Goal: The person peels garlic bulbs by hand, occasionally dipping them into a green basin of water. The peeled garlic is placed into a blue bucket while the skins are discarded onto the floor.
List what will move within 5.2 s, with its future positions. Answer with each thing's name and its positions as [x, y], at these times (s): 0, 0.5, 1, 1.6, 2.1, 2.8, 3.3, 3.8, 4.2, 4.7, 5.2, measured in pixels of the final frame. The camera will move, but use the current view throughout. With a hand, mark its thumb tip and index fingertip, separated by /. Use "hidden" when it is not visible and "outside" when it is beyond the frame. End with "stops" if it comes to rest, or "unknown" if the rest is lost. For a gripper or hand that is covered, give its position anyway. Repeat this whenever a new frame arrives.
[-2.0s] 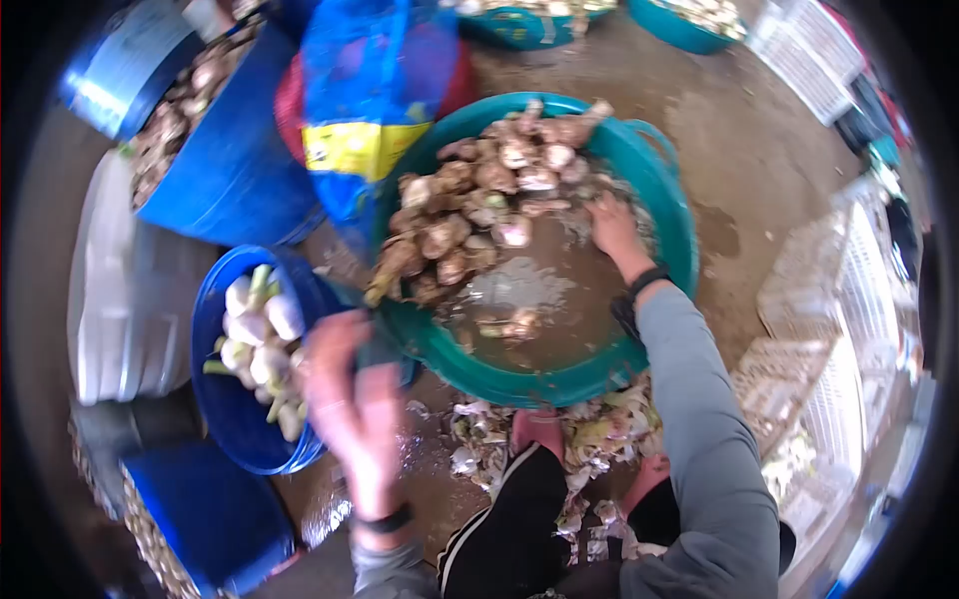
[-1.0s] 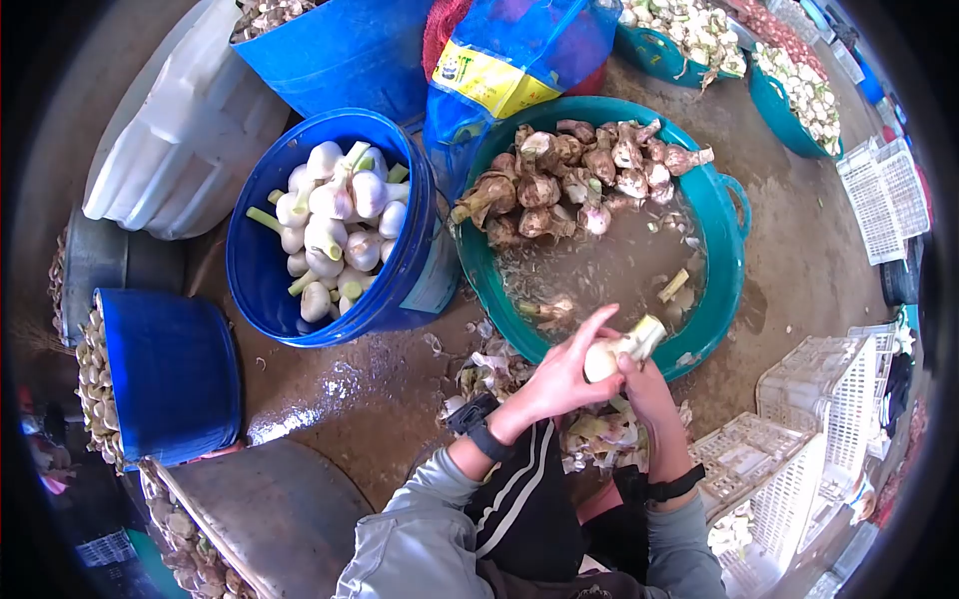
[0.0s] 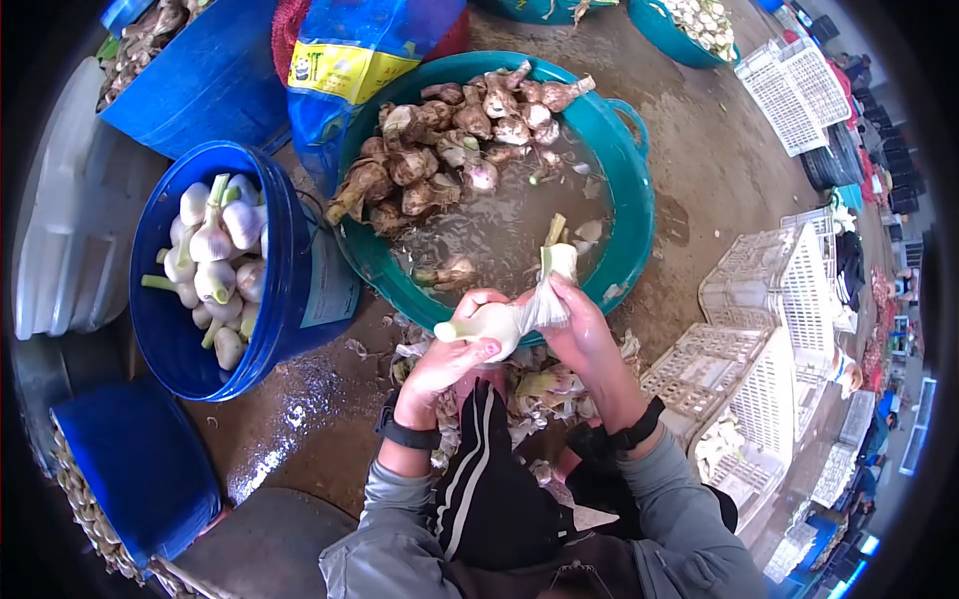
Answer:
garlic bulb with stalk: [489, 328] [469, 313] [206, 275] hidden hidden hidden hidden hidden hidden hidden hidden
garlic bulb with stalk: [454, 271] [454, 271] [447, 268] [496, 311] [491, 316] [457, 331] [473, 328] [463, 321] [464, 326] [247, 218] hidden
garlic bulb with green stalk: hidden hidden hidden hidden hidden hidden [548, 168] [548, 168] [548, 168] [548, 168] [512, 238]
left hand: [507, 340]/[503, 301] [452, 295]/[472, 286] [187, 252]/[146, 217] [509, 341]/[490, 285] [508, 344]/[488, 280] [433, 306]/[476, 304] [465, 302]/[477, 302] [443, 303]/[462, 295] [439, 302]/[466, 297] [303, 270]/[271, 221] [506, 273]/[498, 212]
right hand: [559, 274]/[534, 284] [624, 324]/[613, 333] [456, 270]/[450, 262] [502, 316]/[508, 294] [522, 299]/[509, 295] [504, 319]/[490, 318] [501, 332]/[495, 323] [599, 289]/[581, 307] [535, 323]/[529, 312] [584, 171]/[575, 159] [529, 227]/[512, 213]

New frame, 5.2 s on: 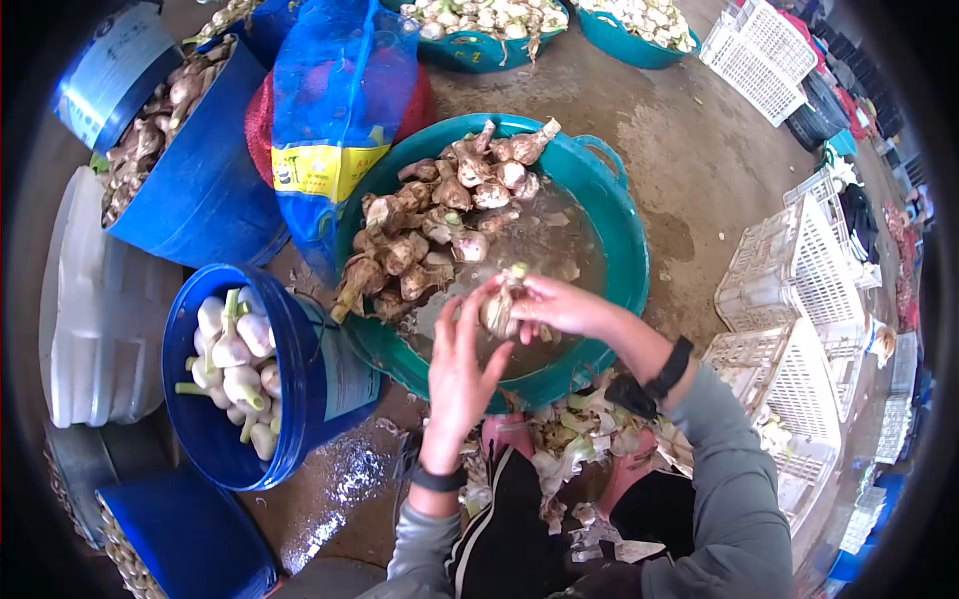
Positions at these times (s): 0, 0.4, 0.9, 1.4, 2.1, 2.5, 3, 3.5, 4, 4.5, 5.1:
garlic bulb with green stalk: [501, 310] [512, 354] [503, 362] [478, 388] [488, 363] [492, 374] [488, 388] [488, 385] [513, 378] [501, 384] [487, 384]
left hand: [494, 351]/[472, 299] [525, 385]/[498, 336] [498, 379]/[473, 325] [439, 375]/[477, 342] [485, 375]/[480, 344] [490, 380]/[476, 350] [449, 371]/[482, 357] [452, 369]/[471, 350] [522, 403]/[496, 353] [487, 399]/[476, 353] [485, 381]/[481, 362]
right hand: [509, 302]/[492, 290] [519, 347]/[509, 343] [524, 349]/[505, 347] [512, 363]/[505, 380] [561, 404]/[565, 396] [523, 380]/[528, 371] [503, 392]/[493, 371] [530, 377]/[529, 368] [517, 373]/[512, 363] [521, 368]/[503, 366] [518, 383]/[502, 359]

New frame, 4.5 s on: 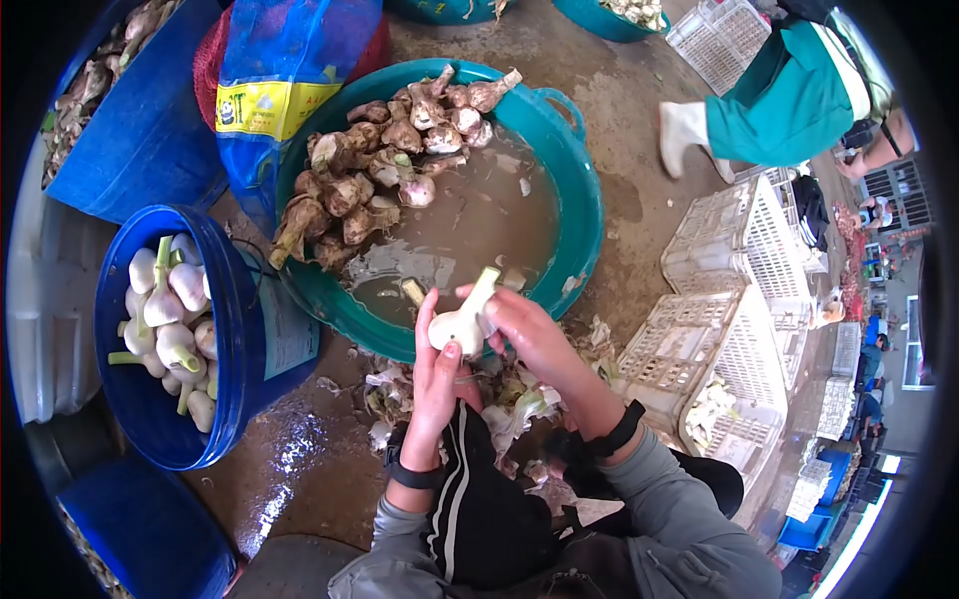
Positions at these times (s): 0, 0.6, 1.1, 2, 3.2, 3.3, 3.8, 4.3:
garlic bulb with green stalk: [457, 329] [443, 330] [439, 341] hidden hidden hidden hidden hidden
large garlic bulb: hidden hidden hidden hidden [472, 321] [465, 325] [440, 317] [435, 323]
left hand: [450, 341]/[432, 294] [444, 324]/[436, 305] [415, 324]/[432, 312] [499, 294]/[490, 261] [486, 344]/[459, 292] [483, 345]/[454, 292] [448, 326]/[425, 281] [451, 324]/[404, 286]
right hand: [483, 309]/[463, 307] [479, 325]/[461, 301] [540, 301]/[527, 325] [526, 312]/[518, 306] [479, 310]/[490, 296] [482, 309]/[492, 298] [461, 303]/[447, 304] [459, 321]/[446, 319]

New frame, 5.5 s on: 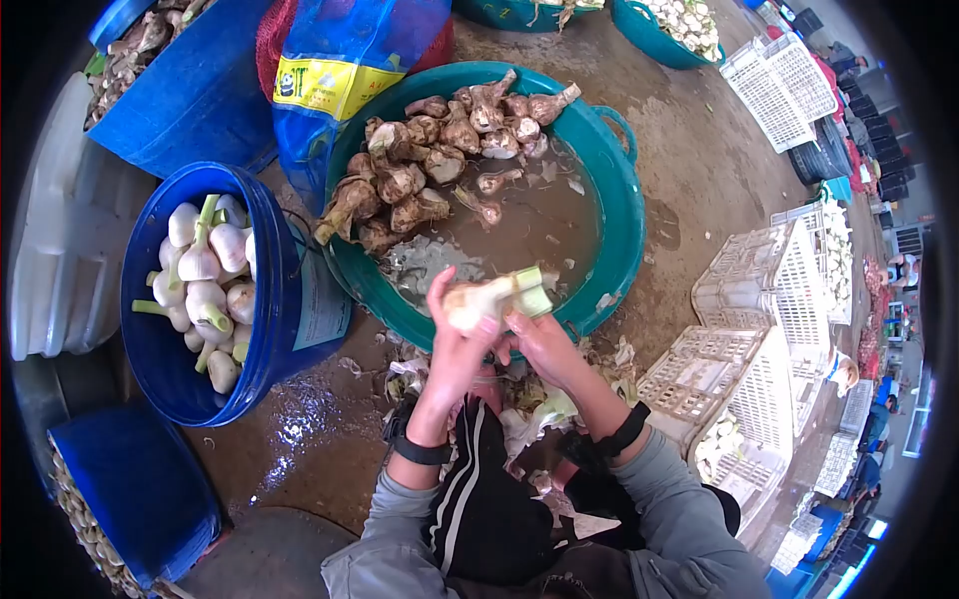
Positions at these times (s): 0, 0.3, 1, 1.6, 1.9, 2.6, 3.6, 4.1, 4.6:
large garlic bulb: [472, 305] [434, 324] [466, 313] [465, 315] [462, 307] [219, 318] stops
small garlic bulb: [490, 183] [490, 183] [490, 183] [490, 183] [490, 183] [492, 189] [483, 320] [488, 322] [506, 339]
left hand: [481, 311]/[450, 271] [459, 322]/[436, 278] [482, 320]/[460, 287] [453, 307]/[477, 300] [434, 305]/[462, 288] [361, 293]/[336, 247] [500, 343]/[485, 292] [498, 339]/[488, 294] [477, 303]/[517, 293]
right hand: [500, 318]/[491, 315] [502, 334]/[492, 315] [510, 324]/[504, 303] [625, 301]/[609, 318] [582, 367]/[565, 353] [481, 218]/[482, 202] [508, 304]/[503, 295] [510, 303]/[510, 311] [537, 335]/[540, 333]

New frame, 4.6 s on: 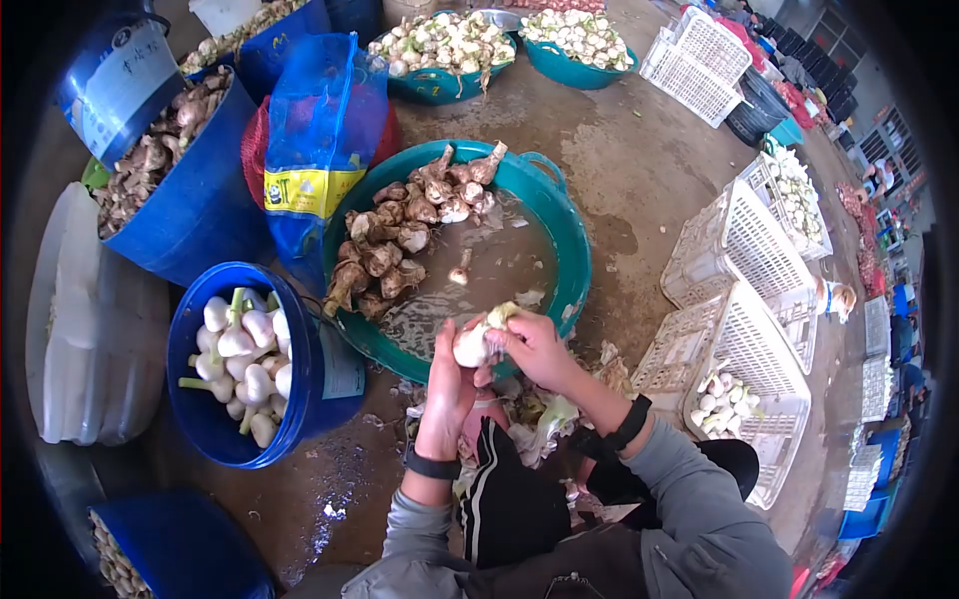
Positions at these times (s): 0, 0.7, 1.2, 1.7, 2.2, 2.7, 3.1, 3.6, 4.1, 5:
small garlic bulb: [474, 346] [514, 390] [582, 397] [819, 434] hidden hidden hidden hidden hidden hidden
small pinkish garlic bulb: [458, 276] [458, 276] [458, 276] [458, 276] [454, 289] [469, 340] [480, 355] [456, 374] [471, 376] hidden
left hand: [445, 324]/[475, 312] [513, 370]/[486, 358] [557, 385]/[556, 362] [794, 427]/[801, 381] [450, 340]/[442, 326] [479, 364]/[470, 324] [483, 367]/[485, 339] [482, 379]/[479, 358] [480, 381]/[481, 359] [437, 333]/[430, 313]
right hand: [491, 335]/[496, 334] [541, 369]/[529, 353] [610, 343]/[586, 343] [557, 369]/[557, 355] [446, 285]/[452, 281] [477, 336]/[481, 343] [508, 340]/[494, 347] [500, 369]/[493, 374] [522, 337]/[511, 347] [449, 292]/[439, 283]

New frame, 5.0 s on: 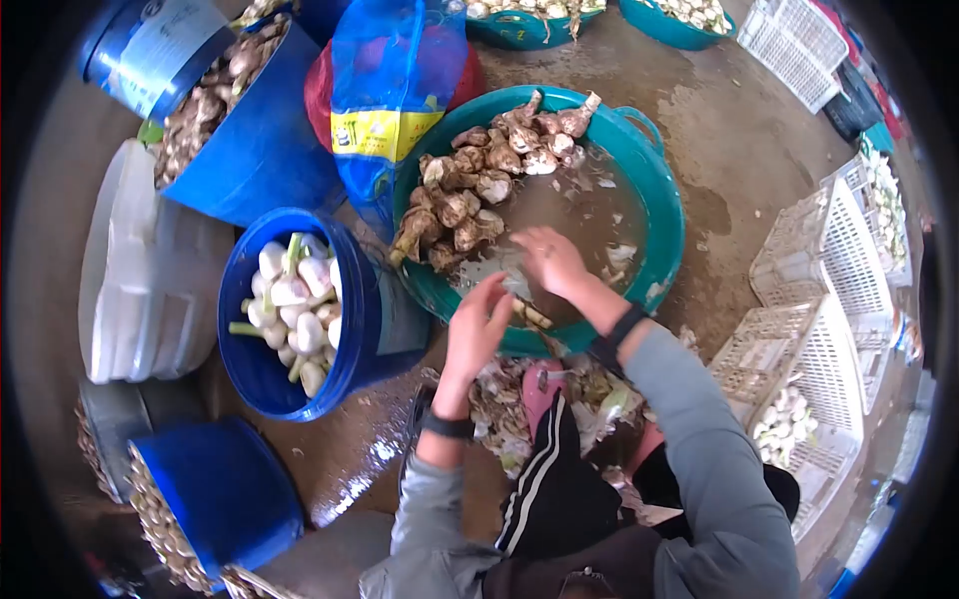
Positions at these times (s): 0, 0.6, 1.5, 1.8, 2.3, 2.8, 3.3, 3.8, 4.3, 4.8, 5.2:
large round garlic bulb: hidden [506, 269] [545, 309] [557, 315] [588, 341] [596, 349] [603, 353] [288, 299] [287, 356] stops
brown-skinned garlic bulb: hidden hidden [577, 304] [577, 304] [577, 304] [577, 304] [577, 304] [577, 304] [555, 293] [546, 312] [572, 339]
left hand: [507, 300]/[501, 276] [493, 306]/[491, 291] [547, 318]/[530, 289] [561, 326]/[544, 293] [580, 336]/[583, 303] [600, 388]/[589, 325] [622, 371]/[613, 340] [307, 298]/[265, 269] [549, 307]/[549, 280] [560, 323]/[533, 289] [575, 351]/[565, 308]
right hand: [527, 252]/[517, 241] [523, 254]/[521, 248] [579, 302]/[570, 286] [586, 308]/[584, 299] [646, 330]/[639, 304] [630, 335]/[623, 323] [638, 346]/[625, 343] [612, 296]/[602, 289] [573, 276]/[569, 260] [575, 307]/[569, 296] [624, 290]/[621, 288]

